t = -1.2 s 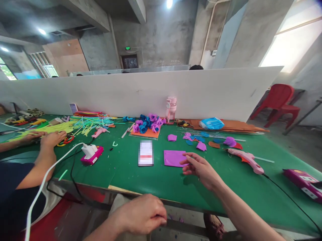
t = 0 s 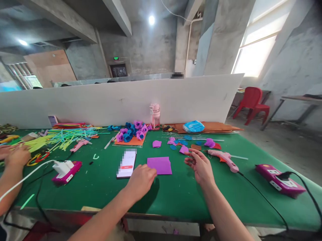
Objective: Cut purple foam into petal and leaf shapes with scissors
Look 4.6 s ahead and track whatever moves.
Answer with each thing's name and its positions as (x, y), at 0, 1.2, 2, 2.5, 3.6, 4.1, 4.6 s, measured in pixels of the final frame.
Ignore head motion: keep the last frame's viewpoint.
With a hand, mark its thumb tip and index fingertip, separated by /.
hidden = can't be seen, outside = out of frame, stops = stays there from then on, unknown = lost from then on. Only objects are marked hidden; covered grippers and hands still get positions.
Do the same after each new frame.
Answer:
purple foam cutout piece: (184, 149) (184, 149) (185, 144) (175, 146) stops
left hand: (154, 173)/(154, 178) (169, 169)/(171, 172) (169, 171)/(170, 172) (169, 170)/(170, 172) (163, 174)/(169, 175) (161, 178)/(170, 174) (162, 179)/(171, 173)
right hand: (190, 150)/(190, 149) (189, 143)/(189, 144) (185, 141)/(184, 139) (182, 145)/(183, 142) unknown

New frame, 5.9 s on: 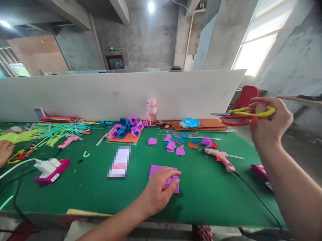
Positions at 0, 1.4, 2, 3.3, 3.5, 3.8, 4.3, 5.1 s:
folded purple foam sheet: (162, 176) (167, 177) (175, 182) stops
scissors with red and yellow handles: (241, 114) (145, 168) (146, 171) stops
left hand: (177, 179)/(182, 174) (133, 190)/(143, 169) (167, 195)/(170, 176) (176, 138)/(175, 135) (172, 134)/(170, 132) (171, 138)/(170, 135) (168, 136)/(167, 134) (163, 138)/(161, 137)
right hand: (221, 120)/(215, 112) (177, 177)/(176, 172) (187, 171)/(190, 178) (181, 165)/(182, 175) (188, 160)/(186, 168) (188, 158)/(185, 166) (191, 156)/(186, 163) (192, 154)/(188, 162)

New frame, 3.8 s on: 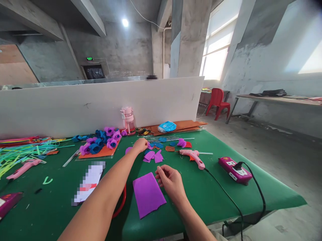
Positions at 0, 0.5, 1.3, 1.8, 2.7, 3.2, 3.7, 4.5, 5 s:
small purple foam petal: (145, 145) (142, 147) (142, 147) (145, 157) (155, 190) (154, 195) (150, 197) stops
left hand: (149, 145)/(148, 143) (146, 144)/(145, 141) (140, 147)/(139, 146) unknown
right hand: (158, 165)/(157, 174) (161, 162)/(159, 171) (162, 161)/(160, 169) (160, 160)/(159, 168) (154, 193)/(155, 189) (159, 189)/(158, 192) (161, 182)/(160, 189) (157, 178)/(156, 183) (156, 178)/(155, 181)

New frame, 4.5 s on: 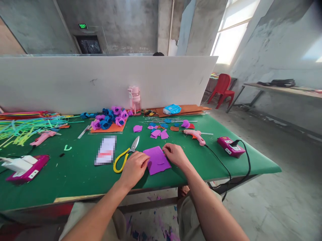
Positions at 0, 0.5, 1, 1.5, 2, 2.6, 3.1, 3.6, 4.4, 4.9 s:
folded purple foam sheet: (157, 160) (157, 160) (157, 160) (157, 158) (157, 159) (153, 161) (167, 189) (164, 187) (162, 185) (161, 187)
left hand: (148, 159)/(152, 160) (148, 159)/(150, 162) (151, 164)/(154, 165) (156, 162)/(158, 165) (153, 170)/(155, 170) (146, 168)/(149, 169) (151, 194)/(149, 198) (148, 193)/(149, 197) (158, 191)/(160, 185) (153, 185)/(155, 190)
right hand: (164, 149)/(163, 153) (164, 149)/(162, 151) (164, 149)/(162, 152) (164, 150)/(161, 152) (165, 149)/(163, 152) (174, 156)/(169, 154) (167, 196)/(167, 201) (163, 197)/(162, 201) (167, 190)/(158, 191) (161, 199)/(158, 200)

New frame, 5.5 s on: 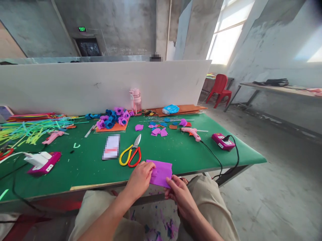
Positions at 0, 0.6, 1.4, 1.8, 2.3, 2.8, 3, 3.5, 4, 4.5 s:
small purple foam petal: (154, 172) (167, 179) (164, 178) (168, 177) (166, 177) (167, 179) (167, 178) (164, 180) (156, 154) (155, 153)
left hand: (150, 171)/(156, 173) (163, 178)/(169, 180) (165, 178)/(166, 182) (164, 176)/(165, 180) (160, 169)/(162, 170) (158, 172)/(164, 174) (160, 172)/(163, 172) (161, 175)/(163, 178) (152, 152)/(154, 154) (152, 136)/(158, 134)
right hand: (165, 179)/(165, 181) (167, 181)/(163, 182) (172, 177)/(165, 177) (167, 180)/(163, 177) (165, 179)/(164, 177) (165, 180)/(164, 178) (164, 181)/(163, 178) (167, 180)/(164, 177) stops

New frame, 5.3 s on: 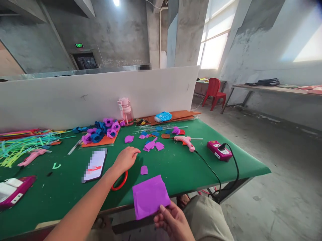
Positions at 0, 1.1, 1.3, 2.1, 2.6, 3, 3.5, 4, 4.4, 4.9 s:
folded purple foam sheet: (150, 197) (155, 201) (155, 200) (152, 207) (148, 211) (147, 215) (145, 214) (147, 221) (149, 226) (151, 229)
small purple foam petal: (144, 170) (160, 190) (159, 190) (160, 198) (158, 200) (156, 201) (155, 202) (155, 202) stops
left hand: (136, 154)/(141, 154) (153, 189)/(155, 193) (154, 193)/(156, 196) (154, 205)/(155, 208) (130, 182)/(135, 180) (138, 186)/(142, 180) (146, 194)/(146, 182) (149, 199)/(153, 198) (149, 195)/(150, 201) (149, 197)/(151, 201)
right hand: (162, 205)/(160, 206) (155, 205)/(153, 208) (160, 200)/(157, 207) (160, 200)/(159, 208) (159, 201)/(157, 206) (158, 203)/(156, 209) (157, 203)/(154, 206) (152, 208)/(151, 209) (154, 207)/(153, 212) (154, 205)/(153, 210)

